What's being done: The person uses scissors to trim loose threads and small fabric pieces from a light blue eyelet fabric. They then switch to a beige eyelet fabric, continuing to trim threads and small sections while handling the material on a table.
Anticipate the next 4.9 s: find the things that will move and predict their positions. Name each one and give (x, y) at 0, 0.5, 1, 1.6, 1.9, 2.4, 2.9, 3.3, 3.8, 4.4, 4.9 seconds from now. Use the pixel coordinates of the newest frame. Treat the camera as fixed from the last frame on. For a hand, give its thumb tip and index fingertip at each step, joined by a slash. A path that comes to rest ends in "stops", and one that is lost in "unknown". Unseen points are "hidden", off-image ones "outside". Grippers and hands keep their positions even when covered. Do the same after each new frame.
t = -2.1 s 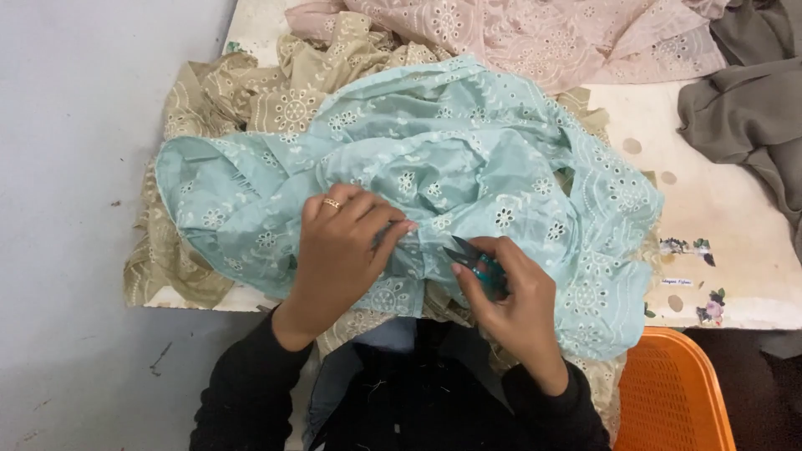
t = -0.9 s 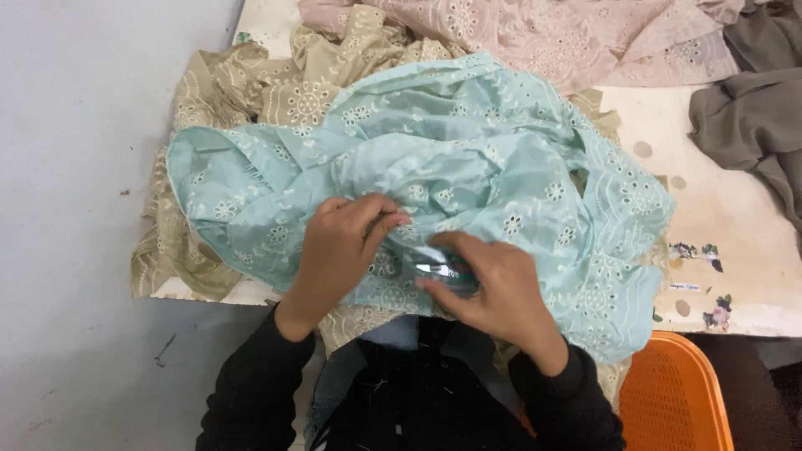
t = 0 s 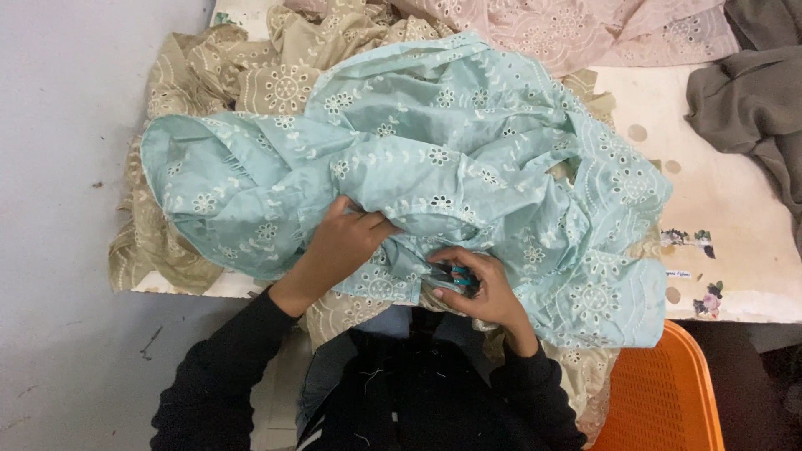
light blue eyelet garment: (424, 182) (430, 180) (425, 180) (427, 180) (427, 180) (428, 179) (428, 180) (424, 179) (423, 178) (425, 179) (496, 194)
teal thread snips: (455, 276) (463, 270) (446, 252) (441, 248) (443, 248) (444, 245) (446, 246) (433, 238) (422, 238) (587, 251) hidden
left hand: (385, 224)/(391, 229) (397, 227)/(385, 232) (409, 231)/(413, 228) (400, 226)/(405, 228) (399, 228)/(403, 231) (399, 223)/(409, 226) (394, 219)/(404, 211) (393, 217)/(405, 210) (387, 213)/(398, 204) (183, 248)/(152, 239) (346, 211)/(343, 184)
right hand: (428, 288)/(426, 258) (443, 277)/(447, 254) (434, 260)/(443, 248) (434, 257)/(448, 247) (431, 255)/(446, 247) (431, 249)/(450, 248) (431, 251)/(439, 242) (416, 244)/(427, 235) (402, 240)/(411, 230) (561, 240)/(570, 231) unknown

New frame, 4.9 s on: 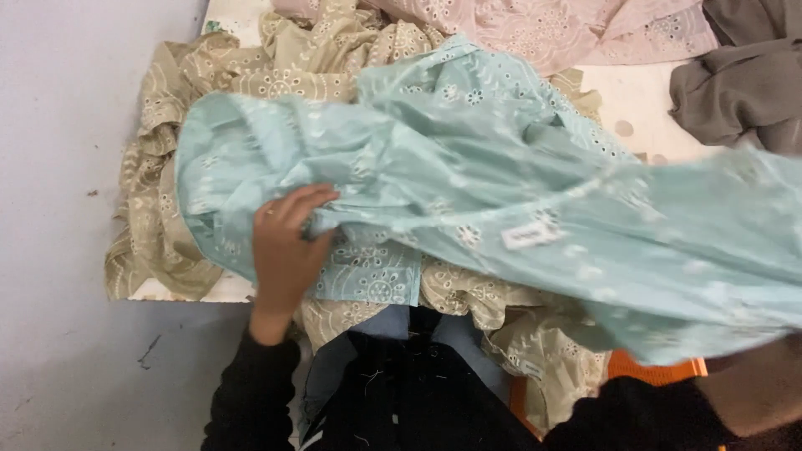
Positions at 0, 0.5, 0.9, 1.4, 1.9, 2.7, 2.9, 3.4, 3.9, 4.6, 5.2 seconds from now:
light blue eyelet garment: (489, 200) (495, 200) (474, 201) (494, 195) (479, 204) (491, 200) (486, 202) (479, 200) (475, 198) stops
teal thread snips: hidden hidden hidden (430, 155) (435, 204) (413, 244) (386, 225) (398, 212) (389, 233) (377, 236) (373, 244)
left hand: (342, 220)/(338, 194) (300, 176)/(312, 149) (324, 171)/(336, 156) (328, 248)/(319, 191) (345, 217)/(321, 212) (346, 207)/(328, 211) (349, 214)/(338, 218) (355, 250)/(345, 244) (339, 238)/(337, 197) (348, 245)/(352, 210) (350, 250)/(356, 216)

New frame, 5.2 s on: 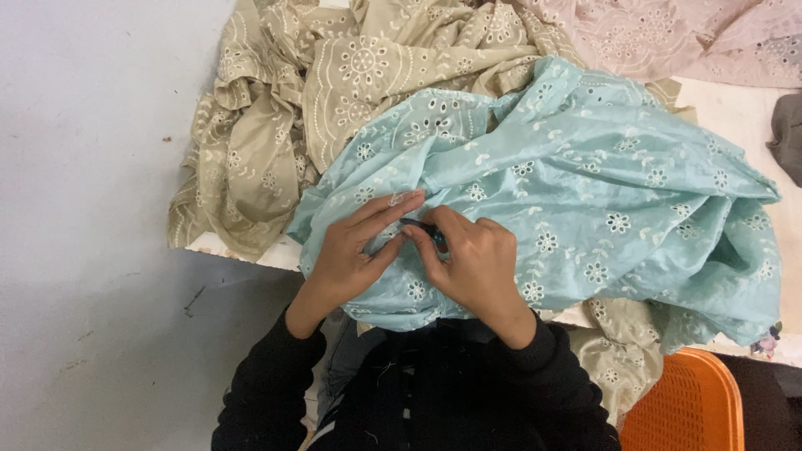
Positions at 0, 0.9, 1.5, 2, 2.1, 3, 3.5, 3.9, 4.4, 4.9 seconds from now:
teal thread snips: (430, 232) (451, 235) (478, 262) (496, 280) (500, 284) (571, 317) (519, 286) (522, 292) (476, 265) (466, 265)
left hand: (405, 235)/(420, 201) (396, 238)/(410, 211) (234, 264)/(247, 259) (369, 289)/(316, 222) (394, 288)/(395, 239) (422, 210)/(381, 154) (455, 270)/(451, 206) (461, 270)/(438, 212) (451, 277)/(428, 210) (453, 276)/(429, 211)
right hand: (411, 232)/(425, 227) (420, 244)/(425, 204) (451, 256)/(456, 276) (469, 269)/(476, 285) (522, 271)/(526, 275) (534, 309)/(541, 294) (501, 262)/(503, 244) (490, 274)/(481, 271) (486, 251)/(486, 258) (481, 258)/(478, 260)

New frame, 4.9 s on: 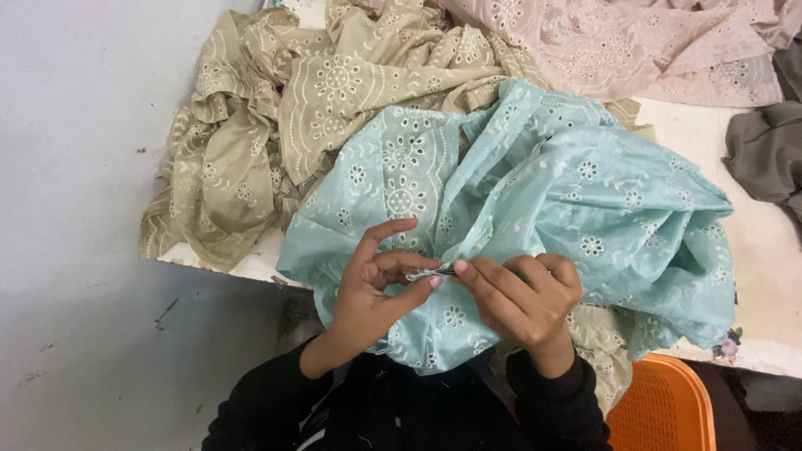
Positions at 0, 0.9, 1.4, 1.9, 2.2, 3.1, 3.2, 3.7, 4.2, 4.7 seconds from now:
light blue eyelet garment: (514, 220) (516, 213) (521, 215) (518, 210) (518, 218) (476, 188) (493, 198) (492, 207) (560, 209) (579, 225)
teal thread snips: (449, 272) (478, 290) (484, 251) (481, 230) (561, 166) (730, 190) (746, 192) outside (665, 224) (479, 250)
left hand: (437, 284)/(414, 221) (438, 276)/(425, 282) (343, 219)/(330, 206) (431, 304)/(432, 279) (408, 345)/(406, 339) (115, 145)/(116, 130) (155, 166)/(162, 145) (123, 153)/(129, 181) (268, 174)/(266, 174) (381, 244)/(386, 232)
right hand: (463, 264)/(459, 267) (465, 284)/(474, 282) (446, 254)/(446, 252) (448, 224)/(449, 217) (539, 145)/(542, 142) outside/(801, 186) outside/(797, 192) outside/(764, 206) unknown

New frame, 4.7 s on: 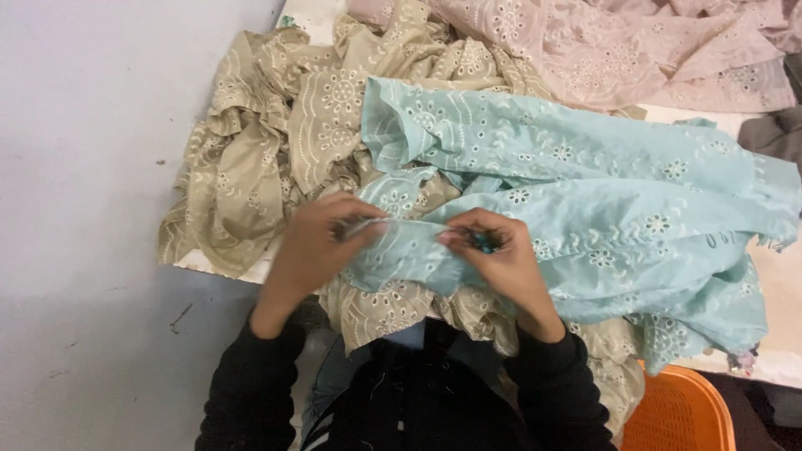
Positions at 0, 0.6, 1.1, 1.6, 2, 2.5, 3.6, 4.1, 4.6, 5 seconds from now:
light blue eyelet garment: (576, 213) (569, 217) (576, 211) (584, 205) (584, 208) (583, 208) (589, 203) (516, 306) (612, 202) (585, 197)
teal thread snips: (480, 241) (523, 227) (517, 232) (477, 272) (488, 274) (478, 270) (521, 253) (689, 227) outside (588, 300)
left hand: (385, 234)/(390, 223) (358, 212)/(341, 191) (396, 219)/(382, 197) (430, 257)/(435, 258) (437, 267)/(428, 253) (435, 265)/(419, 241) (330, 225)/(327, 211) (67, 267)/(67, 258) (379, 59)/(371, 64) (391, 219)/(400, 205)
right hand: (437, 246)/(437, 226) (488, 210)/(490, 212) (485, 227)/(509, 203) (448, 266)/(460, 258) (451, 267)/(471, 246) (449, 262)/(464, 248) (470, 245)/(490, 192) (768, 329)/(769, 299) outside (559, 287)/(568, 253)

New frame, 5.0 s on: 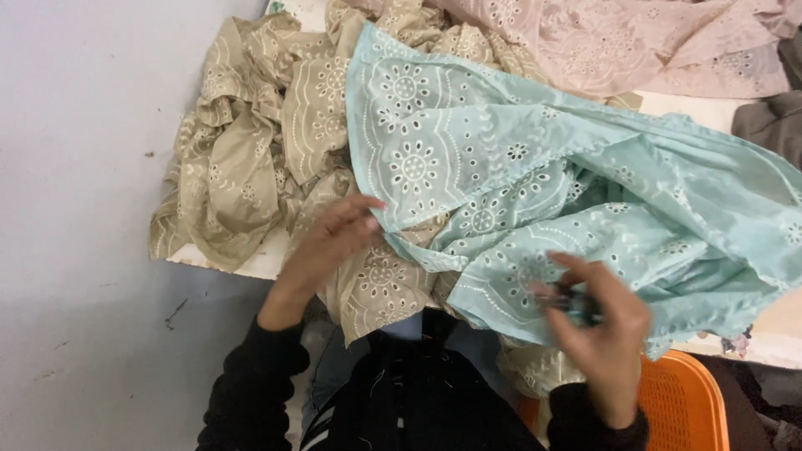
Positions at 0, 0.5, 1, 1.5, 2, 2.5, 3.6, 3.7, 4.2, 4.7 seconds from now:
light blue eyelet garment: (570, 200) (560, 208) (564, 218) (560, 220) (561, 215) (559, 215) (573, 218) (554, 220) (545, 230) (549, 242)
teal thread snips: (574, 303) (466, 292) (446, 290) (437, 286) (456, 306) (455, 310) (563, 334) (583, 343) (621, 348) (490, 367)
left hand: (377, 224)/(386, 209) (412, 263)/(411, 228) (425, 281)/(435, 249) (429, 293)/(445, 263) (430, 289)/(427, 232) (427, 281)/(418, 226) (320, 222)/(275, 169) (244, 187)/(194, 154) (357, 290)/(321, 279) (468, 281)/(466, 308)
right hand: (545, 290)/(553, 257) (449, 285)/(456, 255) (434, 283)/(444, 280) (434, 284)/(450, 293) (425, 303)/(443, 277) (434, 307)/(456, 299) (528, 305)/(554, 294) (549, 305)/(573, 301) (584, 303)/(646, 297) (467, 333)/(473, 317)

